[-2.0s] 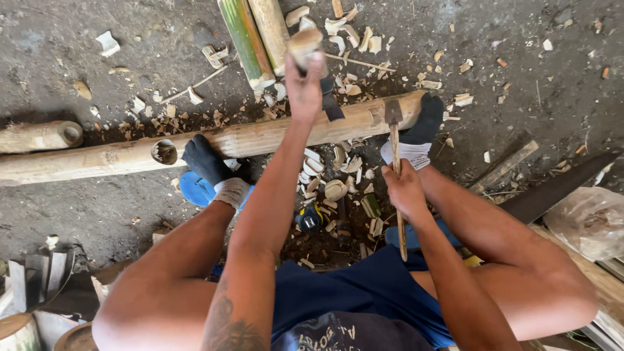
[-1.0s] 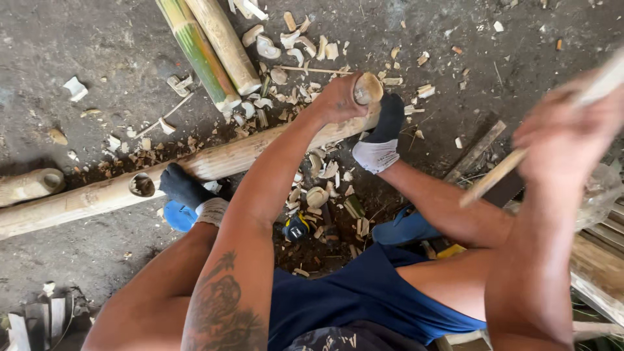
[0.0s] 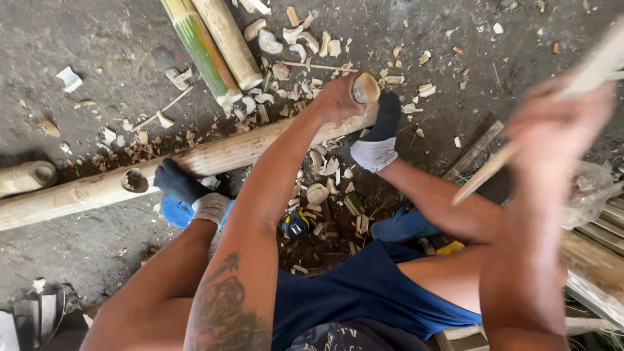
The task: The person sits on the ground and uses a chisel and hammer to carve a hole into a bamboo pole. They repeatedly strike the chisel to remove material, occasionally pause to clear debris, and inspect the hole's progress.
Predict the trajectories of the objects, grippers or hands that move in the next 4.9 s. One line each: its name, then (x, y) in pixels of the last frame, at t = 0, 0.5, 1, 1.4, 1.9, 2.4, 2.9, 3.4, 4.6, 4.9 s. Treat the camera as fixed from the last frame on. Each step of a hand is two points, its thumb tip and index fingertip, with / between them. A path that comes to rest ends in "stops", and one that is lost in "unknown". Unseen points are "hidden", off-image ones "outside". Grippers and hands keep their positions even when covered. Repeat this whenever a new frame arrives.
wooden-handled chisel: (353, 96) (344, 133) (261, 81) (240, 121) (243, 116) (249, 121) (254, 126) (259, 124) (272, 91) (327, 77)
claw hammer with wooden handle: (561, 102) (383, 156) (380, 163) (355, 166) (355, 161) (263, 109) (166, 126) (134, 106) (351, 130) (363, 145)
left hand: (362, 113)/(362, 79) (346, 151)/(354, 124) (254, 57)/(234, 49) (233, 101)/(222, 95) (242, 97)/(234, 90) (264, 106)/(256, 101) (269, 114)/(258, 107) (270, 111)/(261, 104) (278, 75)/(277, 72) (336, 74)/(319, 51)
right hand: (530, 97)/(520, 91) (380, 153)/(381, 149) (368, 165)/(371, 163) (345, 171)/(348, 169) (345, 168)/(348, 166) (269, 126)/(262, 109) (188, 143)/(176, 127) (161, 123)/(138, 107) (346, 139)/(346, 132) (356, 152)/(358, 149)

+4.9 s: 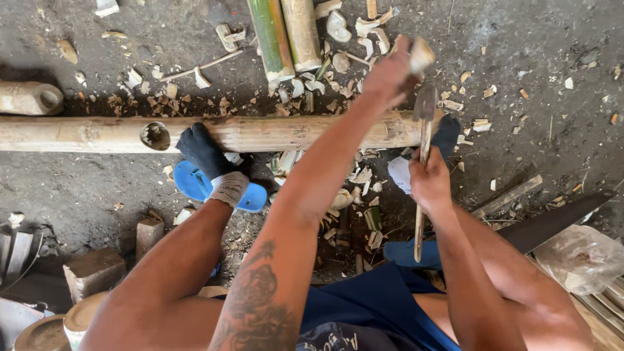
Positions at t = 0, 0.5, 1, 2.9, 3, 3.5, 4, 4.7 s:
wooden-handled chisel: (402, 74) (400, 78) (407, 98) (426, 108) (417, 108) (358, 85) (399, 102) (425, 129)
claw hammer with wooden handle: (424, 156) (445, 173) (495, 157) outside (447, 166) (438, 174) (468, 193) (561, 193)
left hand: (414, 73)/(400, 43) (426, 75)/(407, 36) (427, 107)/(425, 69) (429, 123)/(438, 89) (426, 122)/(434, 90) (384, 77)/(362, 41) (418, 106)/(417, 67) (425, 148)/(447, 106)
right hand: (414, 162)/(417, 159) (433, 176)/(436, 172) (472, 167)/(479, 163) outside (462, 148)/(474, 141) (432, 172)/(433, 169) (455, 196)/(458, 191) (557, 195)/(553, 193)

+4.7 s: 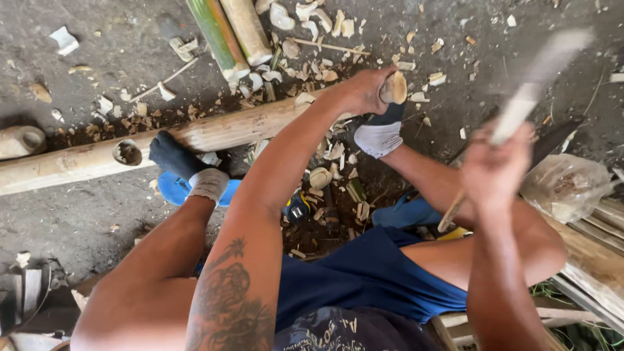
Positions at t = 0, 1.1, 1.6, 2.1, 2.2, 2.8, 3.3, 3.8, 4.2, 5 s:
wooden-handled chisel: (376, 94) (377, 92) (347, 101) (258, 102) (249, 107) (254, 111) (256, 101) (253, 99) (261, 108) (296, 99)
claw hammer with wooden handle: (505, 127) (444, 127) (421, 144) (396, 155) (391, 154) (384, 148) (318, 99) (144, 87) (217, 113) (307, 83)
left hand: (379, 112)/(393, 68) (375, 115)/(386, 75) (346, 97)/(338, 76) (258, 92)/(236, 76) (251, 99)/(231, 87) (257, 107)/(239, 99) (270, 97)/(245, 85) (278, 97)/(254, 84) (282, 106)/(257, 92) (311, 96)/(298, 77)
right hand: (502, 130)/(499, 128) (415, 137)/(420, 134) (410, 148)/(411, 142) (385, 158)/(386, 154) (382, 157)/(383, 153) (375, 156)/(376, 148) (323, 123)/(317, 102) (203, 110)/(184, 87) (246, 122)/(241, 102) (312, 100)/(311, 90)

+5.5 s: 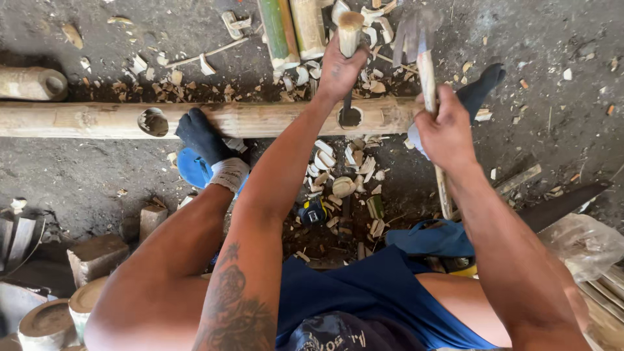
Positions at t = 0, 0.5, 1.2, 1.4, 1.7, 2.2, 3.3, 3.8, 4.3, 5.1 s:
wooden-handled chisel: (348, 60) (358, 61) (348, 90) (383, 107) (369, 71) (362, 68) (375, 88) (357, 95) (349, 107) (366, 87)
claw hammer with wooden handle: (431, 102) (436, 48) (408, 93) (433, 89) (443, 109) (413, 80) (425, 125) (404, 113) (383, 119) (406, 135)
left hand: (366, 50)/(365, 36) (371, 62)/(372, 41) (364, 88)/(364, 76) (393, 110)/(392, 86) (386, 75)/(384, 43) (372, 75)/(374, 50) (398, 100)/(394, 68) (377, 98)/(373, 66) (370, 110)/(361, 85) (386, 102)/(385, 82)
right hand: (425, 113)/(424, 101) (432, 60)/(437, 41) (404, 109)/(413, 89) (425, 92)/(428, 83) (439, 114)/(439, 105) (424, 96)/(429, 70) (420, 136)/(424, 122) (408, 126)/(418, 108) (386, 133)/(397, 113) (405, 155)/(415, 139)

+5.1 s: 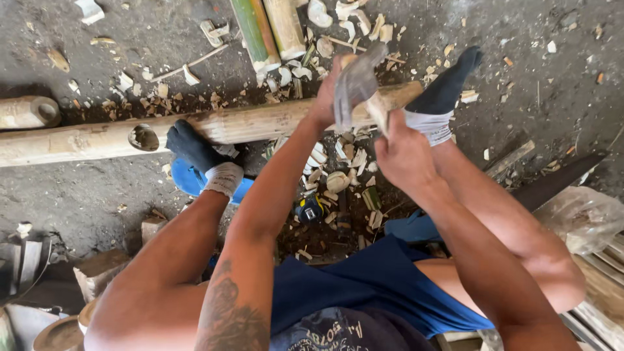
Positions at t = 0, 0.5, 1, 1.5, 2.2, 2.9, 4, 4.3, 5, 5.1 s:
wooden-handled chisel: (342, 76) (319, 88) (320, 101) (318, 104) (331, 69) (328, 50) (335, 69) (339, 82) (332, 72) (332, 71)
claw hammer with wooden handle: (382, 119) (395, 108) (362, 91) (357, 86) (394, 115) (433, 45) (377, 11) (370, 78) (428, 94) (433, 88)
left hand: (364, 89)/(361, 69) (340, 85)/(323, 68) (338, 97)/(330, 86) (327, 110)/(322, 100) (346, 63)/(324, 39) (343, 35)/(328, 24) (353, 65)/(333, 46) (355, 74)/(337, 56) (347, 52)/(335, 42) (348, 52)/(335, 43)
right hand: (383, 139)/(391, 122) (394, 127)/(402, 104) (376, 112)/(380, 97) (377, 119)/(382, 104) (393, 125)/(399, 113) (430, 62)/(427, 50) (393, 45)/(400, 16) (374, 89)/(382, 66) (425, 103)/(428, 94) (430, 99)/(432, 88)

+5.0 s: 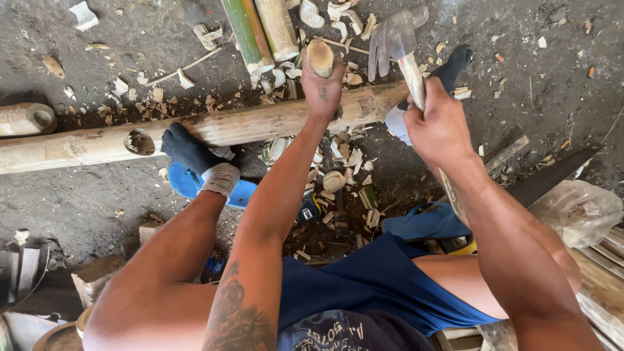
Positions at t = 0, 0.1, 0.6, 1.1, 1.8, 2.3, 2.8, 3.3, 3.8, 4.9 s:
wooden-handled chisel: (325, 76) (325, 76) (332, 99) (334, 118) (314, 87) (331, 85) (340, 107) (343, 99) (332, 90) (337, 103)
claw hammer with wooden handle: (419, 96) (423, 90) (365, 102) (369, 123) (405, 130) (413, 118) (429, 124) (401, 106) (395, 134) (396, 114)
left hand: (339, 56)/(326, 47) (340, 56)/(327, 47) (362, 85)/(343, 66) (358, 101)/(345, 80) (328, 70)/(313, 58) (353, 82)/(344, 70) (371, 113)/(360, 87) (351, 87)/(362, 84) (351, 81)/(329, 63) (363, 110)/(365, 88)
right hand: (417, 105)/(419, 95) (421, 100)/(422, 89) (382, 109)/(385, 95) (385, 134)/(389, 119) (404, 143)/(413, 128) (411, 134)/(419, 121) (412, 134)/(427, 119) (399, 131)/(410, 115) (395, 146)/(403, 133) (395, 135)/(406, 123)

